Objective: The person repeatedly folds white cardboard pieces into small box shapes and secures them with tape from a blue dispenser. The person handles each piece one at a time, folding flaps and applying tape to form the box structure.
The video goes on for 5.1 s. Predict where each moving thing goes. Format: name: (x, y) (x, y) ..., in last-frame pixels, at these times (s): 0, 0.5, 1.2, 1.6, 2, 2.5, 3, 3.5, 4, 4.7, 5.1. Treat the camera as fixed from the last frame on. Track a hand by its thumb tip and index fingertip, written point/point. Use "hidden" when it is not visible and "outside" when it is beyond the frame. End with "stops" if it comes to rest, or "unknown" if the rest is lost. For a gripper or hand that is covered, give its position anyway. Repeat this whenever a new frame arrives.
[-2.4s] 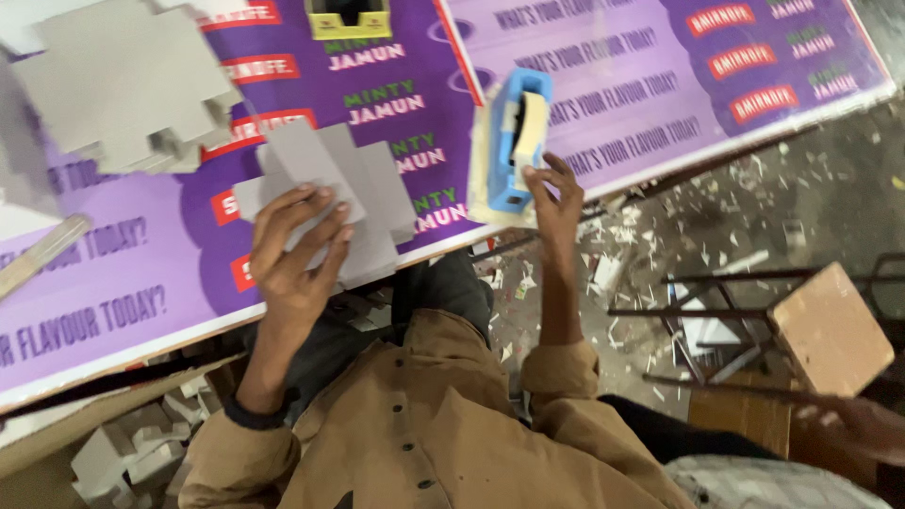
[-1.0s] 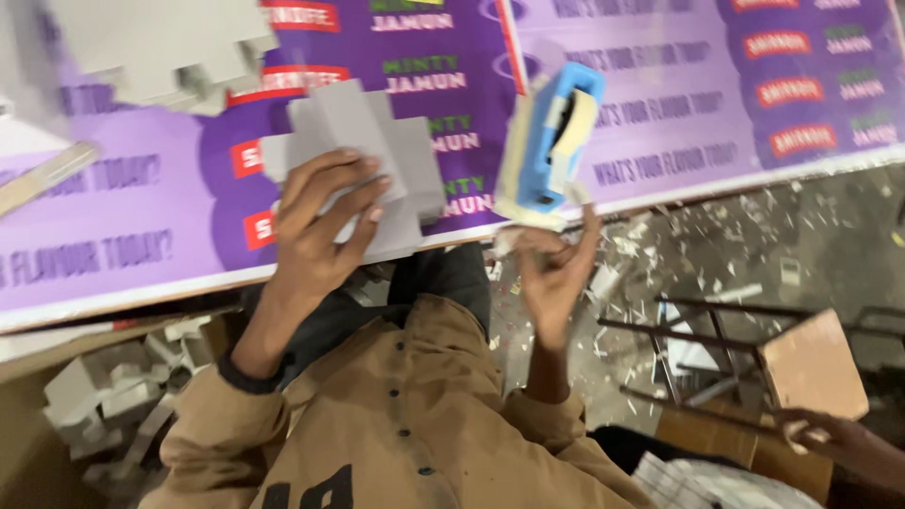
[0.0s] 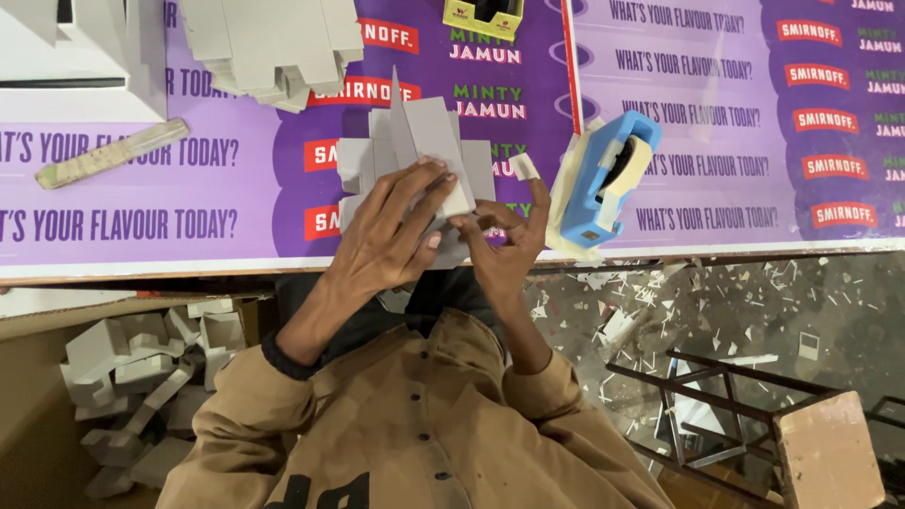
white cardboard box piece: (428, 153) (371, 166) (431, 146) (414, 138) (429, 145) (431, 153) (435, 150) (430, 158) (414, 243) (409, 178) (402, 177)
piece of cream tape: (523, 167) (490, 161) (478, 208) (463, 203) (477, 197) (460, 216) (460, 213) (460, 212) (460, 211) (405, 132) (398, 136)
left hand: (438, 222)/(445, 176) (414, 207)/(373, 195) (408, 224)/(411, 196) (409, 207)/(392, 171) (431, 218)/(428, 200) (435, 226)/(436, 210) (445, 235)/(450, 194) (449, 221)/(457, 211) (401, 269)/(399, 189) (421, 242)/(421, 213) (427, 227)/(425, 212)
right hand: (457, 214)/(532, 166) (434, 226)/(501, 157) (461, 210)/(493, 177) (450, 204)/(476, 182) (464, 210)/(491, 175) (463, 227)/(487, 183) (455, 218)/(479, 175) (433, 247)/(478, 197) (471, 294)/(471, 245) (430, 230)/(413, 232) (436, 231)/(429, 221)

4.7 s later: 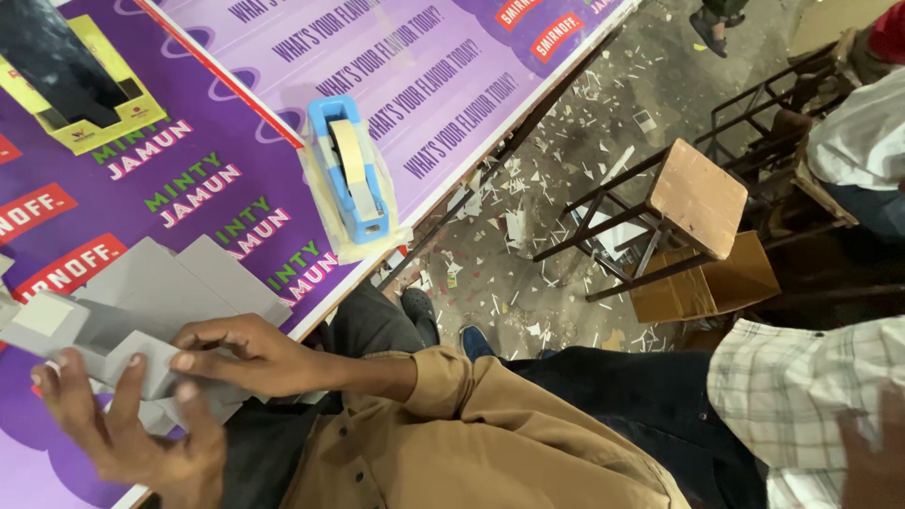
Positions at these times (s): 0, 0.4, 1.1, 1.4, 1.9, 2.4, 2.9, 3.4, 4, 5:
white cardboard box piece: (99, 346) (86, 353) (88, 332) (97, 327) (87, 323) (82, 331) (96, 333) (122, 315) (131, 312) (137, 306)
piece of cream tape: (42, 314) (34, 325) (36, 301) (49, 298) (35, 295) (36, 299) (44, 304) (64, 288) (73, 283) hidden
piece of cream tape: hidden hidden hidden hidden (388, 175) (413, 199) (235, 246) (210, 254) (206, 273) (209, 313)
left hand: (171, 388)/(140, 368) (161, 373)/(147, 361) (170, 358)/(150, 346) (170, 354)/(154, 344) (168, 353)/(150, 343) (166, 355)/(146, 344) (168, 376)/(139, 359) (189, 373)/(155, 327) (154, 384)/(143, 332) (174, 377)/(135, 369)
right hand: (179, 365)/(171, 377) (187, 361)/(177, 355) (380, 197)/(382, 192) (365, 194)/(369, 200) (390, 205)/(403, 173) (398, 231)/(416, 188) (232, 358)/(247, 242) (217, 342)/(225, 247) (216, 351)/(205, 266) (223, 350)/(183, 292)

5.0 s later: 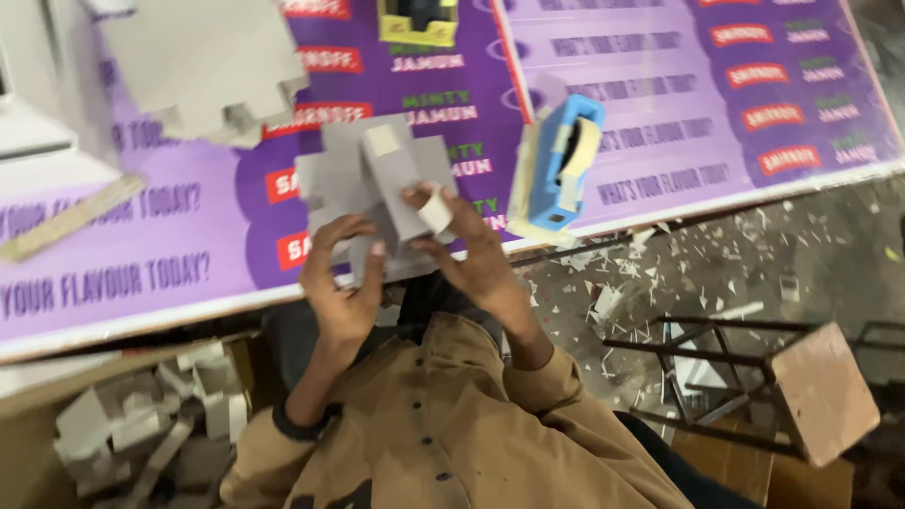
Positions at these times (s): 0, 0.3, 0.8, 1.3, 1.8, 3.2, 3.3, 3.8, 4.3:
white cardboard box piece: (346, 184) (346, 184) (346, 184) (346, 184) (346, 184) (379, 193) (379, 212) (366, 268) (316, 275)
piece of cream tape: (434, 213) (438, 216) (419, 242) hidden hidden hidden hidden hidden hidden
left hand: (385, 246)/(371, 224) (402, 245)/(396, 233) (402, 261)/(398, 238) (421, 249)/(415, 214) (410, 251)/(422, 234) (339, 248)/(310, 215) (343, 252)/(283, 219) (330, 285)/(313, 251) (324, 262)/(320, 258)
right hand: (416, 247)/(441, 188) (418, 255)/(438, 201) (416, 239)/(447, 182) (417, 247)/(453, 196) (401, 261)/(432, 210) (435, 218)/(471, 181) (443, 237)/(464, 207) (428, 290)/(412, 271) (420, 364)/(417, 330)

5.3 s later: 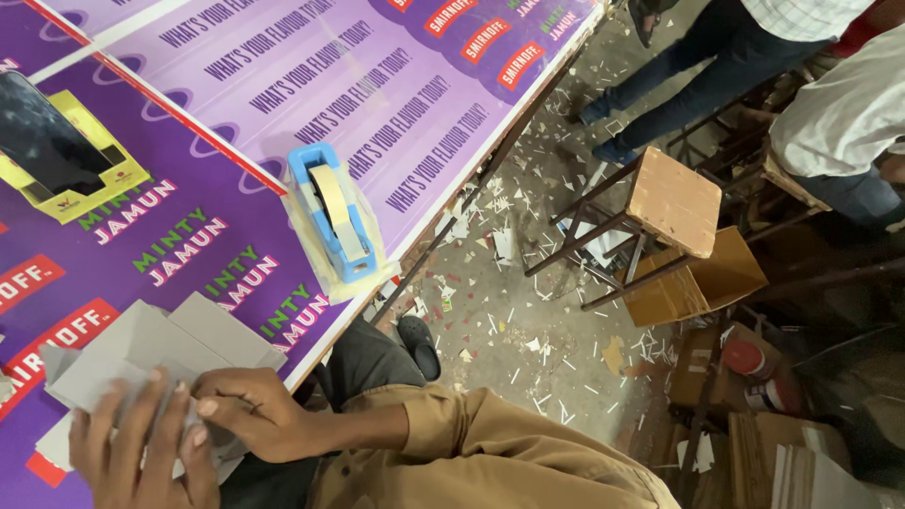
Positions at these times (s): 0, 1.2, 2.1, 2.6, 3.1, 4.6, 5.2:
white cardboard box piece: (130, 375) (103, 383) (100, 372) (101, 386) (98, 389) (113, 418) (112, 395)
piece of cream tape: hidden hidden (371, 206) (387, 216) (228, 290) (187, 344) (158, 434)
left hand: (197, 420)/(180, 391) (180, 406)/(164, 400) (183, 395)/(166, 392) (185, 397)/(168, 394) (178, 425)/(154, 413) (159, 466)/(155, 432) (167, 453)/(156, 434)
right hand: (210, 402)/(214, 420) (381, 239)/(383, 218) (381, 231)/(385, 201) (387, 255)/(398, 206) (212, 396)/(240, 285) (214, 451)/(200, 333) (203, 449)/(162, 412)

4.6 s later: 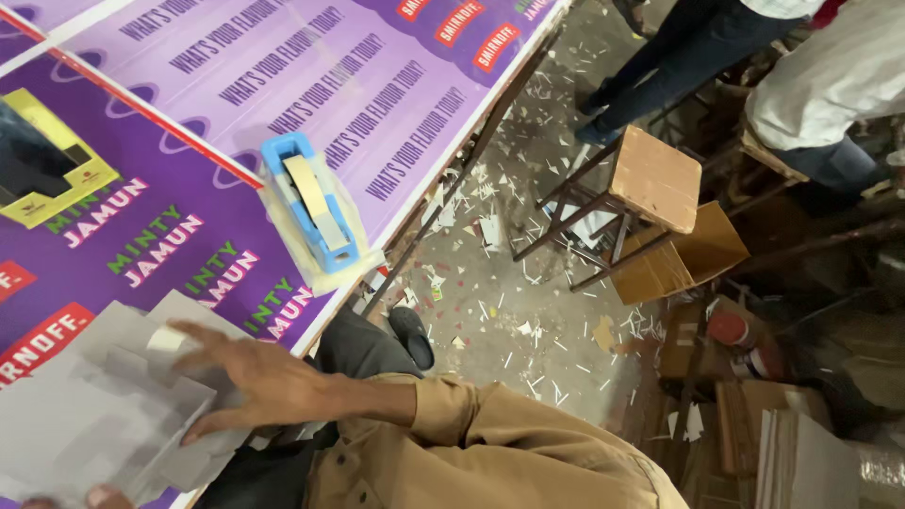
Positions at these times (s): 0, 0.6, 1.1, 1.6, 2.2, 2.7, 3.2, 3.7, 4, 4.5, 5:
white cardboard box piece: (92, 417) (88, 395) (79, 398) (114, 393) (128, 401) (87, 373) (122, 374) (133, 390) (172, 467) (97, 393) (81, 384)
piece of cream tape: (167, 339) (140, 431) (139, 444) (167, 443) (164, 416) (161, 395) (160, 390) (158, 386) (185, 396) (48, 360) (27, 356)
left hand: (145, 466)/(139, 432) (153, 453)/(140, 435) (153, 454)/(135, 446) (158, 452)/(137, 458) (183, 463)/(123, 455) (174, 451)/(141, 411) (178, 396)/(146, 375) (193, 405)/(173, 404) (181, 420)/(138, 421) (152, 417)/(41, 435) (148, 413)/(128, 395)
right hand: (201, 446)/(180, 328) (189, 444)/(143, 408) (175, 458)/(137, 421) (185, 452)/(160, 388) (190, 415)/(196, 414) (166, 405)/(162, 330) (202, 386)/(236, 362) (211, 426)/(191, 357) (265, 430)/(217, 392) (142, 452)/(139, 422) (182, 378)/(181, 386)

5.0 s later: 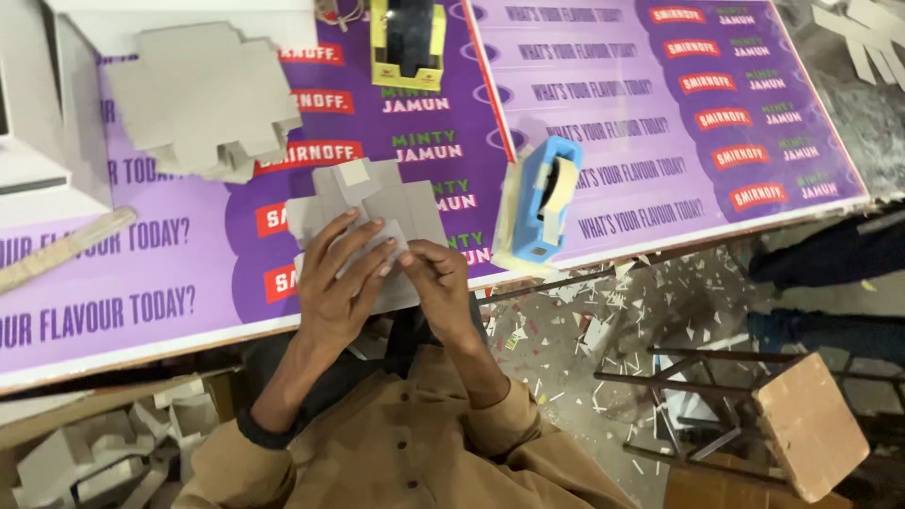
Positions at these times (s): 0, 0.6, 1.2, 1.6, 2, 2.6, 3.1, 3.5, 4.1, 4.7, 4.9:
white cardboard box piece: (361, 212) (365, 211) (357, 215) (362, 212) (359, 212) (359, 206) (359, 226) (366, 216) (377, 216) (360, 231) (376, 213)
piece of cream tape: hidden hidden hidden hidden (578, 232) (588, 239) (460, 220) (448, 209) (432, 207) (466, 231) (385, 254)
left hand: (384, 262)/(390, 241) (385, 262)/(384, 241) (379, 265)/(382, 248) (380, 262)/(384, 247) (380, 263)/(383, 248) (380, 261)/(382, 247) (384, 278)/(381, 254) (388, 293)/(397, 258) (374, 270)/(388, 236) (353, 291)/(318, 271) (377, 296)/(363, 259)
right hand: (400, 255)/(393, 260) (405, 267)/(411, 254) (558, 230)/(562, 220) (550, 228)/(546, 232) (565, 244)/(580, 225) (558, 259)/(600, 233) (407, 281)/(464, 208) (400, 269)/(447, 206) (391, 267)/(427, 203) (405, 287)/(473, 213) (379, 296)/(398, 239)

